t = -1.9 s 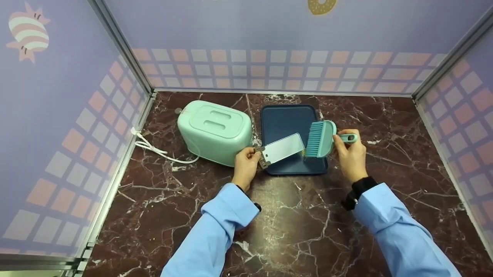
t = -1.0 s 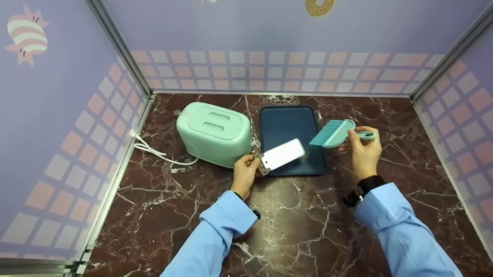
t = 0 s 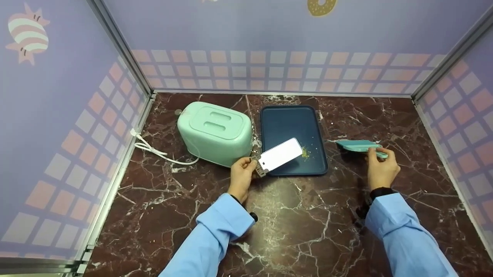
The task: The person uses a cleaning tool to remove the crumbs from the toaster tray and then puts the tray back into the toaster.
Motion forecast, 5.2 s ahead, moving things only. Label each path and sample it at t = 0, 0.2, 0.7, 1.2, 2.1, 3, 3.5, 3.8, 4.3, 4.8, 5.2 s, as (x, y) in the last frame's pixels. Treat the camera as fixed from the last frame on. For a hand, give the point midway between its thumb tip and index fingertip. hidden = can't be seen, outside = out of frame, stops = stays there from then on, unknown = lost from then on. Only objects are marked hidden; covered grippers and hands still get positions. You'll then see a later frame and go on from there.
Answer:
metal toaster crumb tray: (278, 156) (279, 155) (283, 154) (283, 153) (289, 143) (293, 138) (285, 137) (280, 140) (282, 142) (280, 149) (278, 153)
left hand: (254, 158) (255, 158) (259, 157) (258, 156) (267, 151) (277, 155) (281, 162) (287, 165) (282, 160) (257, 124) (249, 124)
right hand: (370, 144) (369, 149) (362, 161) (360, 165) (310, 152) (286, 159) (291, 153) (294, 151) (298, 148) stops

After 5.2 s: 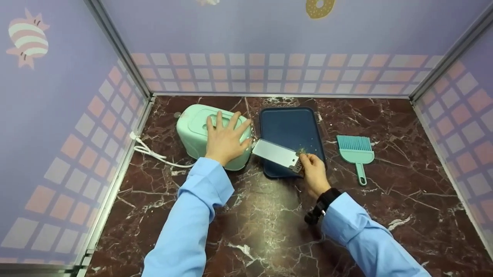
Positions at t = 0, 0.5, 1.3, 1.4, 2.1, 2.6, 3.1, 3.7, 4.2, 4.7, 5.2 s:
metal toaster crumb tray: (277, 155) (270, 160) (264, 161) (263, 161) (263, 161) (262, 162) (261, 162) (257, 162) stops
right hand: (299, 153) (290, 157) (281, 159) (281, 158) (280, 159) (279, 157) (275, 159) (271, 158) (271, 161) (269, 158) (269, 155)

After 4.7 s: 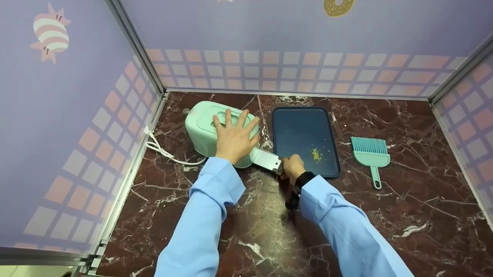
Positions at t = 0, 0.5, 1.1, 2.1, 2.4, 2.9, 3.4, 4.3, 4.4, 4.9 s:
right hand: (281, 158) (282, 155) (279, 158) (267, 156) (263, 157) (262, 157) (262, 156) (255, 160) stops

